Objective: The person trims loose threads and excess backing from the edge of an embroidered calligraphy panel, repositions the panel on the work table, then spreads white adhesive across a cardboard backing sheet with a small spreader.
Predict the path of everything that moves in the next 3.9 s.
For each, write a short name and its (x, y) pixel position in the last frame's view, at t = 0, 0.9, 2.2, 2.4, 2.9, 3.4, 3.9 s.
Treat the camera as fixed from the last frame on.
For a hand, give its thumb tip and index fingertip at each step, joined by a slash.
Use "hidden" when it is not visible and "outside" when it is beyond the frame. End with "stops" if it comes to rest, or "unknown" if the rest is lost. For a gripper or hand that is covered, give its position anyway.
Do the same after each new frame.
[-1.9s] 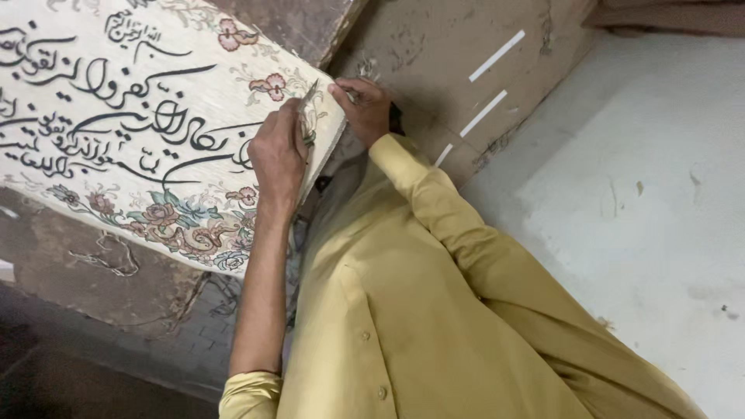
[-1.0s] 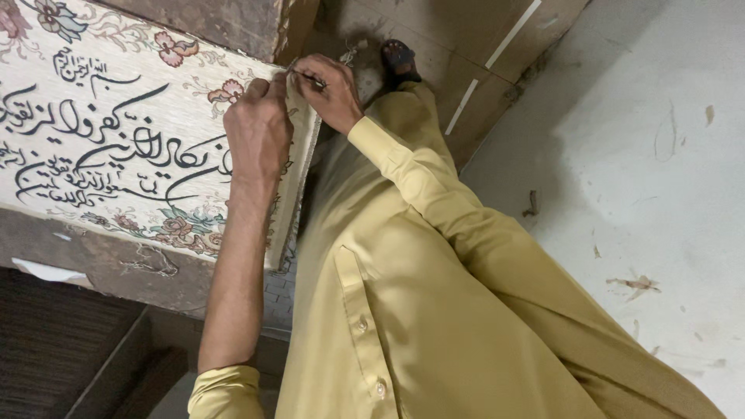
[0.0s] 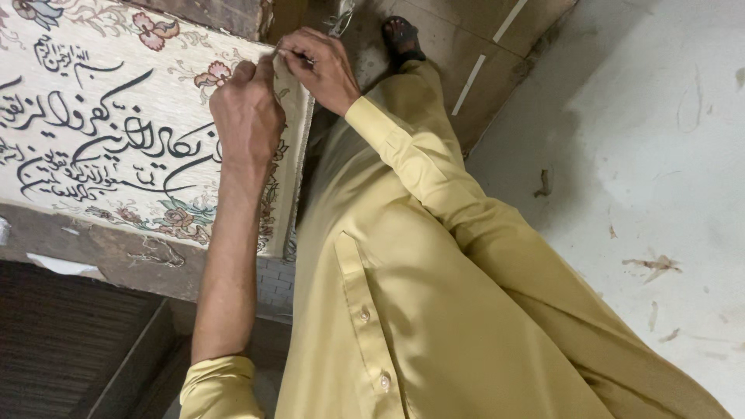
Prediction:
embroidered calligraphy panel: (102, 126) (99, 139) (140, 172) (139, 173) (138, 173) (169, 192) (172, 194)
small metal trimming knife: (272, 55) (275, 93) (283, 111) (283, 120) (276, 169) (275, 182) (280, 178)
left hand: (259, 64)/(266, 47) (265, 127)/(271, 104) (277, 125)/(279, 117) (270, 137)/(277, 125) (269, 191)/(273, 176) (267, 197)/(268, 185) (275, 189)/(276, 181)
right hand: (285, 56)/(284, 47) (293, 41)/(296, 38) (278, 114)/(280, 105) (284, 113)/(286, 107) (300, 108)/(305, 99) (277, 179)/(278, 168) (282, 173)/(283, 163)

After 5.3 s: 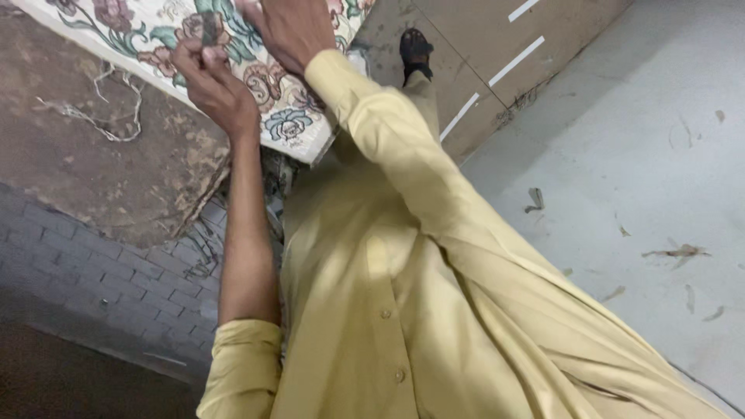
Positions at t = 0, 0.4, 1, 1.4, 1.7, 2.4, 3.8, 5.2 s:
embroidered calligraphy panel: (227, 41) (227, 41) (238, 64) (240, 65) (239, 61) (204, 44) (210, 53) (251, 91)
small metal trimming knife: (209, 30) (214, 32) (213, 36) (211, 33) (207, 31) (335, 66) (326, 78) (230, 64)
left hand: (199, 37)/(199, 32) (202, 39)/(198, 31) (201, 40)/(194, 30) (197, 38)/(194, 32) (195, 36)/(195, 32) (317, 81)/(327, 63) (311, 89)/(316, 84) (231, 66)/(229, 61)

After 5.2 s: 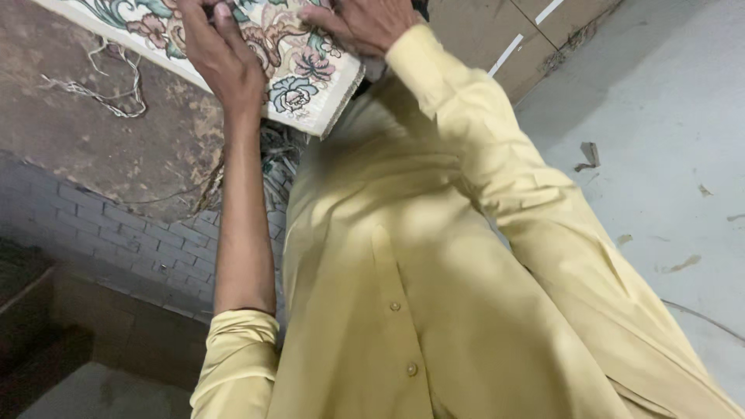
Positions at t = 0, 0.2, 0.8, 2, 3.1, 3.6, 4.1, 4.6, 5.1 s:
embroidered calligraphy panel: (250, 41) (250, 41) (262, 50) (219, 44) (211, 43) (224, 45) (240, 51) (256, 71) (243, 71)
small metal trimming knife: (216, 6) (225, 7) hidden (326, 48) (328, 52) (311, 79) (284, 69) (309, 82) (321, 74)
left hand: (217, 7)/(216, 2) (214, 14)/(217, 7) (253, 31)/(252, 23) (314, 72)/(317, 50) (308, 73)/(314, 70) (297, 88)/(309, 79) (263, 84)/(265, 78) (295, 102)/(303, 86) (299, 89)/(307, 79)

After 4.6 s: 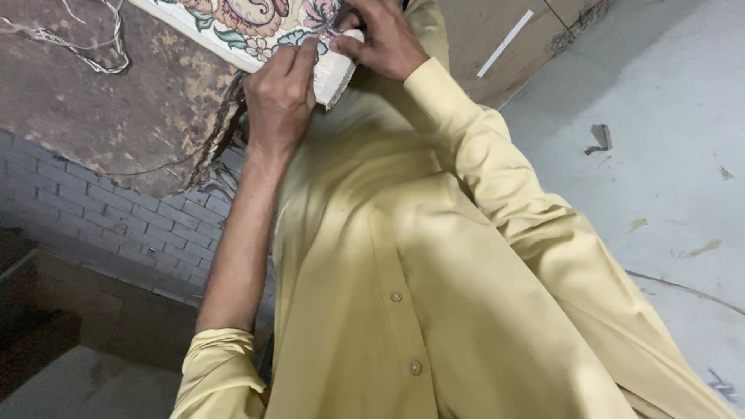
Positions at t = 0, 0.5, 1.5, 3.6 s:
embroidered calligraphy panel: (256, 23) (241, 23) (235, 23) (256, 23)
small metal trimming knife: (319, 35) (331, 30) (329, 28) (301, 85)
left hand: (303, 59)/(312, 40) (305, 47)/(315, 35) (302, 54)/(312, 41) (285, 116)/(292, 92)
right hand: (335, 44)/outside (337, 47)/(340, 13) (336, 47)/(342, 18) (349, 45)/outside

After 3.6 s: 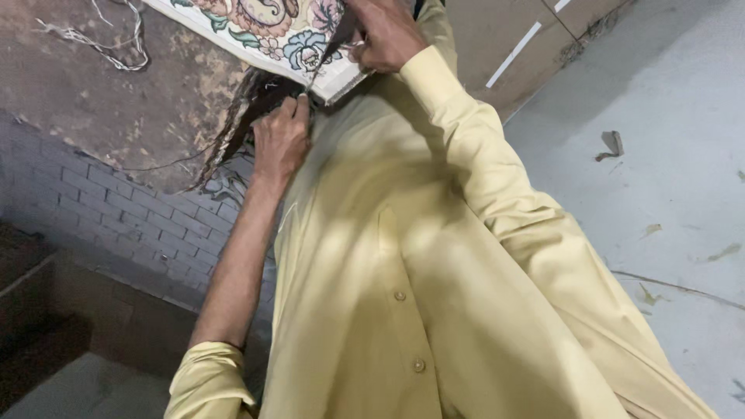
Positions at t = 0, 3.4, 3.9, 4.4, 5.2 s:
embroidered calligraphy panel: (268, 26) hidden hidden outside outside
small metal trimming knife: (310, 85) hidden hidden outside (227, 47)

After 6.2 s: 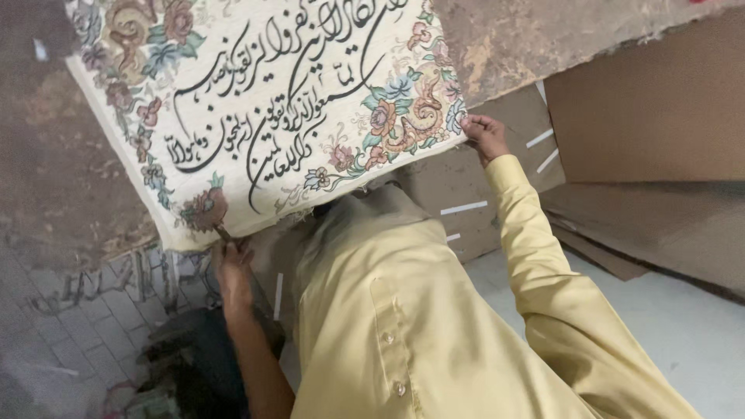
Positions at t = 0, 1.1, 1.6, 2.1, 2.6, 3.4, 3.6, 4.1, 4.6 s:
embroidered calligraphy panel: (277, 79) (318, 57) (326, 52) (333, 49) (328, 51) (306, 55) (288, 63) (275, 68) (290, 68)
small metal trimming knife: (223, 235) (440, 131) (442, 132) (441, 133) (433, 134) (396, 151) (401, 147) (410, 149) (407, 149)
left hand: (235, 244)/(225, 235) (426, 136)/(436, 130) (427, 132)/(438, 128) (432, 131)/(433, 133) (421, 131)/(426, 135) (385, 150)/(395, 148) (386, 151)/(396, 147) (394, 152)/(406, 144) (392, 152)/(404, 147)
right hand: (462, 119)/(461, 117) (426, 143)/(429, 141) (423, 144)/(430, 139) (427, 146)/(435, 139) (428, 144)/(433, 140) (437, 145)/(438, 145) (432, 145)/(434, 144) (394, 154)/(394, 149) (396, 157)/(394, 158)

